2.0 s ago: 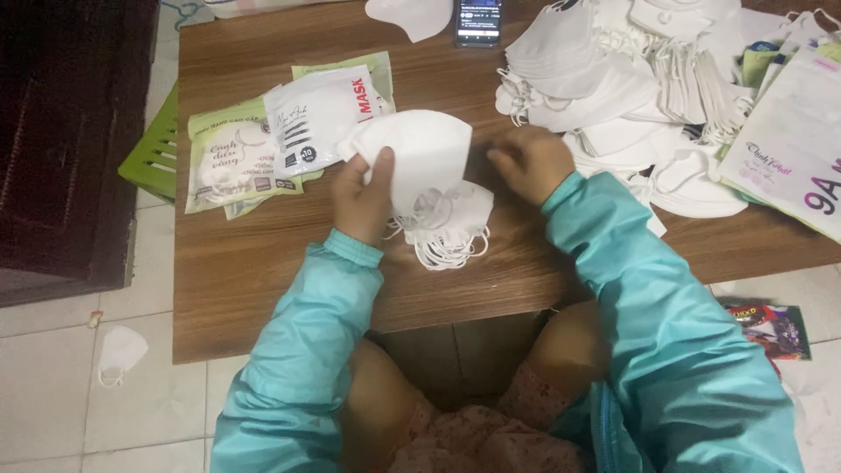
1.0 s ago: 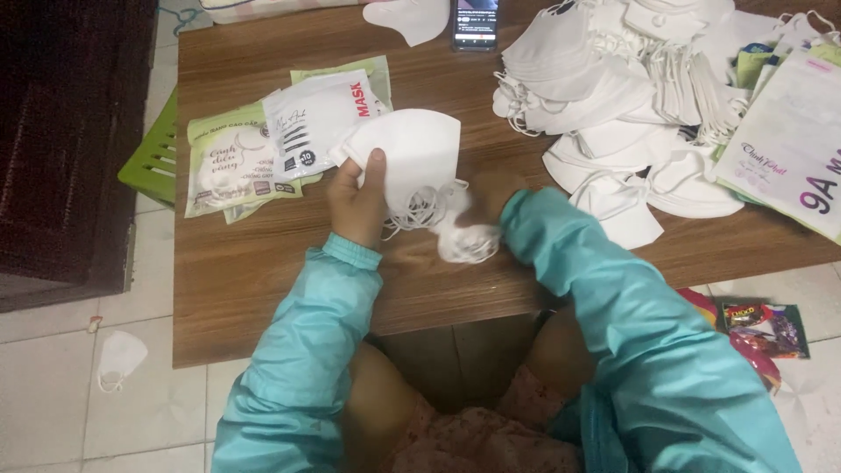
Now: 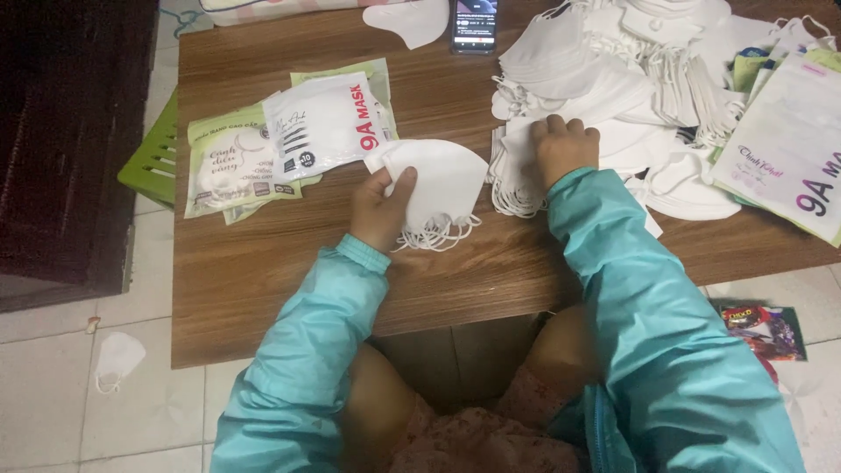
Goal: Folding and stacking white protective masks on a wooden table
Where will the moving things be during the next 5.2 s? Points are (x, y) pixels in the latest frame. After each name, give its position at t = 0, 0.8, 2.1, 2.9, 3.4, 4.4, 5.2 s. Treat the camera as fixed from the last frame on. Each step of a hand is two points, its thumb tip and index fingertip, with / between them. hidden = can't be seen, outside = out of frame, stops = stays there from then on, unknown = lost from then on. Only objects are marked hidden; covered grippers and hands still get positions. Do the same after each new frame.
stack of white folded masks: (435, 183) (428, 183) (445, 203) (444, 203) (445, 205) (451, 206) (436, 198)
white folded mask: (526, 155) (495, 184) (462, 207) (459, 204) (461, 206) (463, 207) (441, 198)
white folded mask: hidden hidden hidden hidden (513, 159) (518, 148) (496, 204)
left hand: (412, 166)/(414, 164) (416, 167)/(418, 167) (442, 183)/(446, 186) (439, 182)/(444, 187) (444, 184)/(446, 190) (443, 184)/(444, 189) (432, 177)/(432, 179)
right hand: (545, 153)/(543, 132) (486, 172)/(488, 165) (468, 167)/(466, 173) (508, 180)/(529, 128) (506, 181)/(517, 151) (498, 177)/(521, 135) (498, 201)/(505, 171)

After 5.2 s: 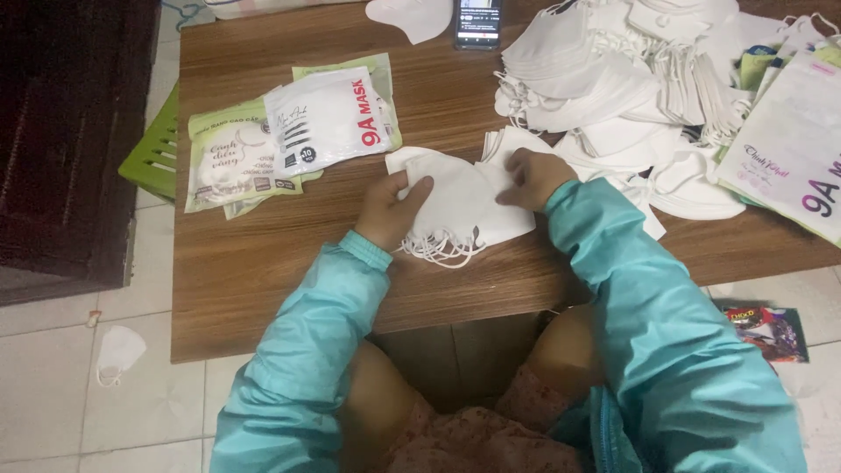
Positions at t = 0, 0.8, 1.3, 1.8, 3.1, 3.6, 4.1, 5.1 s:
stack of white folded masks: (439, 197) (427, 192) (442, 201) (447, 203) (464, 225) (458, 211) (430, 184) (436, 190)
white folded mask: (499, 204) (491, 169) (470, 202) (457, 202) (471, 224) (463, 209) (434, 183) (440, 187)
left hand: (435, 176)/(435, 177) (415, 167)/(415, 167) (439, 177)/(441, 179) (439, 178)/(440, 180) (461, 200)/(454, 202) (443, 190)/(417, 166) (393, 165)/(389, 154) (420, 182)/(422, 169)
right hand: (502, 200)/(509, 170) (502, 152)/(500, 146) (472, 176)/(469, 178) (466, 173)/(469, 160) (511, 163)/(518, 133) (508, 176)/(526, 129) (509, 174)/(523, 142) (513, 174)/(520, 154)

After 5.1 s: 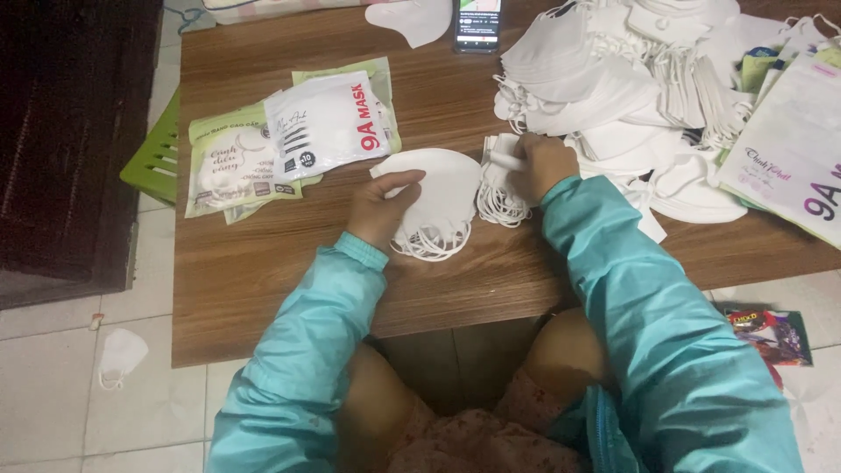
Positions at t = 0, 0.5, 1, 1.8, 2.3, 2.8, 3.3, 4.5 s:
white folded mask: (513, 160) (513, 163) (512, 165) (483, 201) (459, 220) (441, 209) (445, 213) (438, 209)
left hand: (420, 186)/(422, 173) (430, 185)/(430, 177) (434, 188)/(435, 181) (413, 165)/(417, 169) (441, 188)/(442, 187) (418, 178)/(421, 179) stops
right hand: (514, 177)/(521, 157) (516, 180)/(515, 151) (515, 181)/(514, 154) (470, 213)/(469, 179) (439, 224)/(447, 190) (516, 152)/(519, 134) (531, 172)/(529, 134) (520, 176)/(531, 131)

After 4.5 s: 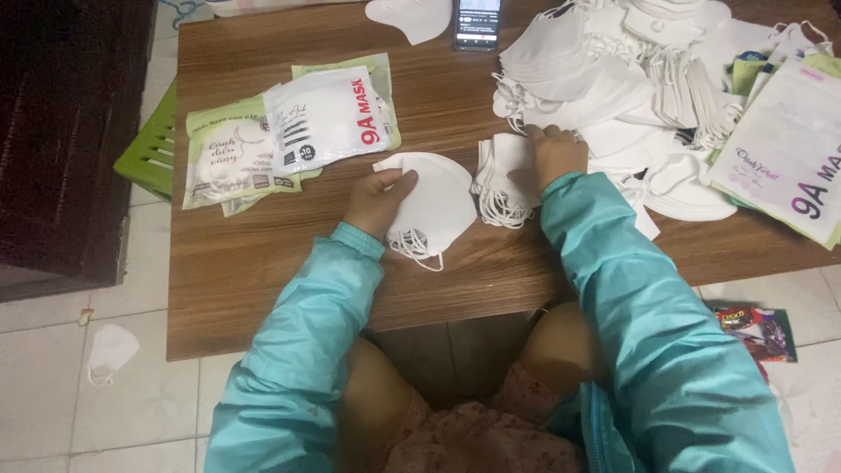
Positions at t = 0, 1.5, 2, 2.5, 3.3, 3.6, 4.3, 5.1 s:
stack of white folded masks: (432, 198) (447, 208) (444, 204) stops
white folded mask: (515, 164) (463, 218) (458, 210) (453, 208) (455, 205) (455, 204) (446, 200) (446, 202)
left hand: (418, 174)/(420, 176) (441, 180)/(446, 188) (442, 178)/(445, 187) (438, 175)/(436, 177) (435, 173)/(439, 176) (435, 172)/(439, 176) (426, 172)/(429, 174) (429, 176)/(429, 177)
right hand: (518, 174)/(529, 130) (450, 190)/(449, 188) (458, 175)/(462, 168) (455, 178)/(460, 172) (450, 185)/(452, 182) (450, 184)/(453, 182) (513, 158)/(515, 143) (512, 177)/(518, 133)

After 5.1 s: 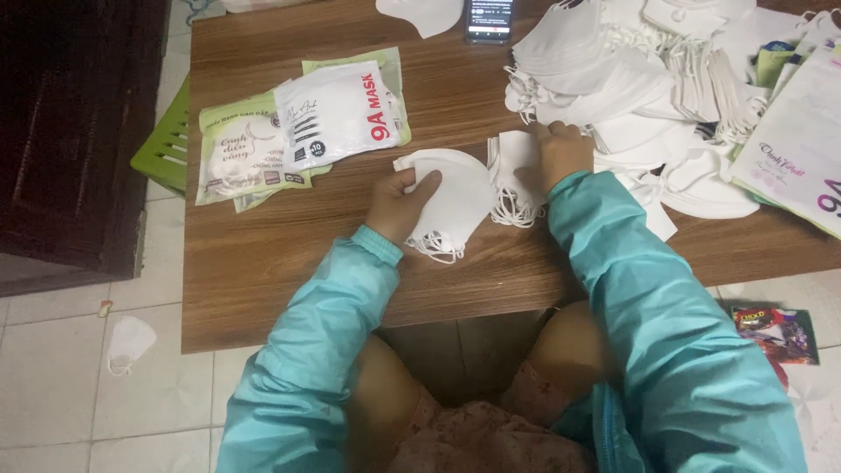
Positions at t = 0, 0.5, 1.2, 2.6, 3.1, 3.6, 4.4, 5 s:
white folded mask: (523, 160) (517, 163) (478, 203) (447, 190) (446, 194) (448, 197) hidden hidden
white folded mask: hidden hidden hidden (525, 164) (522, 165) (520, 165) (478, 201) (470, 207)
left hand: (439, 172)/(439, 172) (433, 169)/(434, 170) (450, 172)/(449, 174) (420, 160)/(423, 161) (426, 162)/(432, 166) (428, 164)/(436, 170) (435, 165)/(438, 171) (446, 168)/(453, 178)
right hand: (524, 172)/(531, 127) (528, 144)/(527, 129) (474, 175)/(474, 172) (523, 174)/(524, 132) (517, 182)/(532, 134) (522, 168)/(531, 139) (481, 175)/(479, 170) (466, 178)/(469, 177)

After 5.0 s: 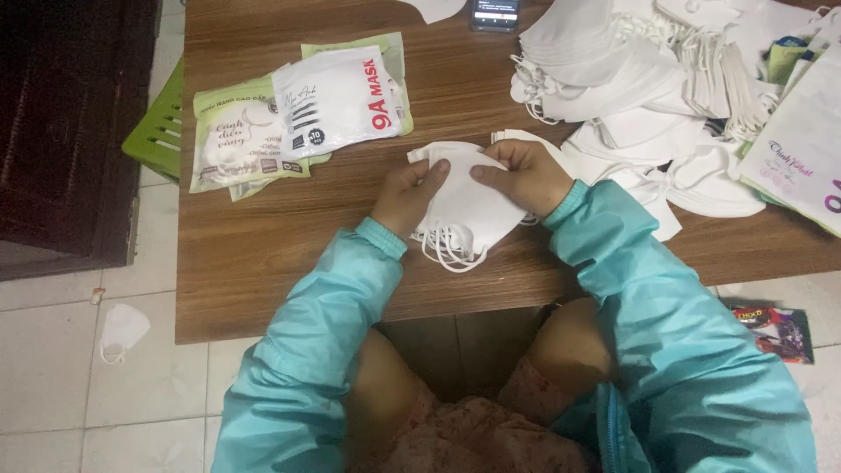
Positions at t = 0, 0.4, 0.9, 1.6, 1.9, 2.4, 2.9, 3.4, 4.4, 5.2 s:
white folded mask: (473, 201) (465, 195) (456, 186) (459, 188) (460, 190) (459, 190) (460, 190) (446, 186) hidden hidden
white folded mask: hidden hidden (525, 158) (525, 158) (525, 158) (520, 155) (520, 161) (513, 181) (480, 203) (476, 203)
left hand: (450, 161)/(457, 171) (443, 161)/(451, 168) (436, 157)/(444, 165) (440, 159)/(448, 168) (439, 157)/(447, 164) (442, 159)/(450, 169) (439, 160)/(448, 167) (432, 151)/(440, 162) (462, 164)/(464, 173) (456, 165)/(462, 174)
right hand: (471, 171)/(473, 171) (475, 158)/(474, 161) (512, 175)/(531, 130) (514, 177)/(537, 124) (510, 177)/(533, 125) (514, 174)/(522, 130) (525, 148)/(523, 134) (515, 145)/(511, 139) (470, 169)/(468, 167) (480, 158)/(474, 161)

